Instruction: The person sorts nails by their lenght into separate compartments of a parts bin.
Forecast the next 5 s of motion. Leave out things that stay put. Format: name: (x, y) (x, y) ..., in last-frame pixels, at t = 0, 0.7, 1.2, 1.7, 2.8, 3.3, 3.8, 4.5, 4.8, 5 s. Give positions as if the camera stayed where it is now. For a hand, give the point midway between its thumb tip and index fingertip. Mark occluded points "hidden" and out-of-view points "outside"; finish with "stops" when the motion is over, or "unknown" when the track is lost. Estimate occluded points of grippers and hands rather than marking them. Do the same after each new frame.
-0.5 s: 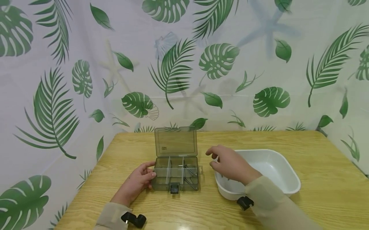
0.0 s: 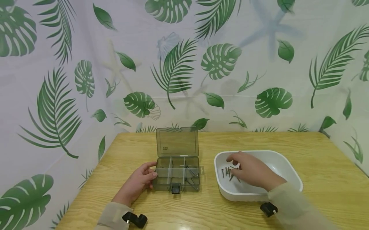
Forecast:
long metal nail: hidden (239, 174) (240, 175) (245, 182) (241, 172) (224, 166) (201, 168) (189, 169) (190, 168) (189, 181)
right hand: (231, 161) (241, 167) (242, 170) (246, 174) (245, 168) (231, 163) (210, 164) (196, 168) (196, 167) (200, 166)

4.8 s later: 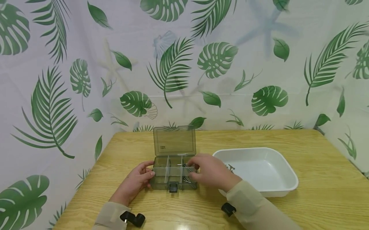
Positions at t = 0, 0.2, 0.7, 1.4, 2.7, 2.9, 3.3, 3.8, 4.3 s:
long metal nail: (187, 167) (187, 180) (187, 180) (187, 180) (187, 180) (187, 180) (187, 180) (187, 180) hidden
long metal nail: (234, 175) (234, 175) (234, 175) (234, 175) (238, 175) (237, 172) (227, 167) (206, 167) (180, 171)
right hand: (194, 166) (198, 165) (211, 163) (234, 166) (240, 171) (239, 168) (230, 163) (210, 162) (187, 167)

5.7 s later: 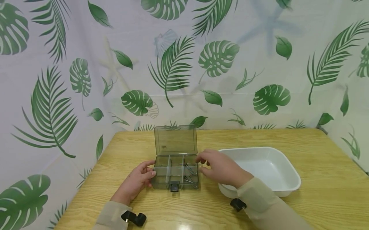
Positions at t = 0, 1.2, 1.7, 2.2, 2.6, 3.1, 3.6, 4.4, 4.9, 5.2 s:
medium metal nail: (230, 175) (230, 175) (236, 177) (237, 177) (235, 173) (222, 166) (195, 165) (173, 173) hidden hidden
right hand: (202, 162) (235, 171) (237, 173) (239, 172) (236, 168) (223, 160) (202, 160) (181, 167) (183, 167) (189, 165)

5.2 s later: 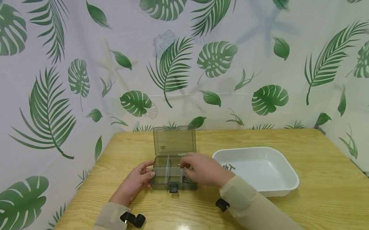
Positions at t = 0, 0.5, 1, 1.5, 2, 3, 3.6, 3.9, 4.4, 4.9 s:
short metal nail: (230, 169) (230, 169) (230, 169) (230, 169) (232, 174) (229, 170) (212, 168) (199, 168) (180, 167) (175, 161)
right hand: (188, 165) (200, 163) (217, 161) (230, 165) (234, 170) (231, 166) (215, 163) (203, 163) (188, 163) (182, 157)

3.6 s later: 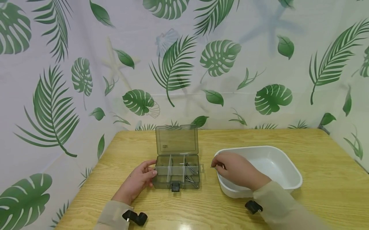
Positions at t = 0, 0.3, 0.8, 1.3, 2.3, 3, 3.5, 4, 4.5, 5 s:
short metal nail: (214, 167) (202, 167) (182, 166) (177, 160) hidden hidden hidden hidden hidden hidden
short metal nail: (229, 169) (229, 169) (229, 169) (229, 169) (229, 169) (229, 169) (229, 169) (229, 170) (235, 178) (234, 178)
right hand: (217, 162) (206, 163) (190, 162) (184, 156) (189, 156) (211, 158) (230, 161) (233, 167) (236, 172) (238, 171)

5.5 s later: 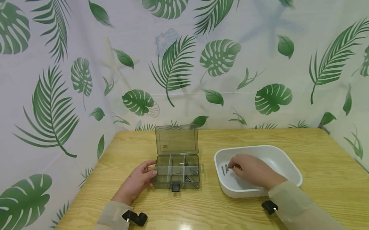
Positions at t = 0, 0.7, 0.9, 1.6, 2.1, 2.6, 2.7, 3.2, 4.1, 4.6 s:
short metal nail: (230, 169) (208, 161) (199, 159) (178, 160) (174, 160) hidden hidden hidden hidden hidden
right hand: (233, 164) (211, 157) (203, 156) (185, 156) (182, 156) (187, 157) (190, 156) (201, 155) (232, 160) (233, 163)

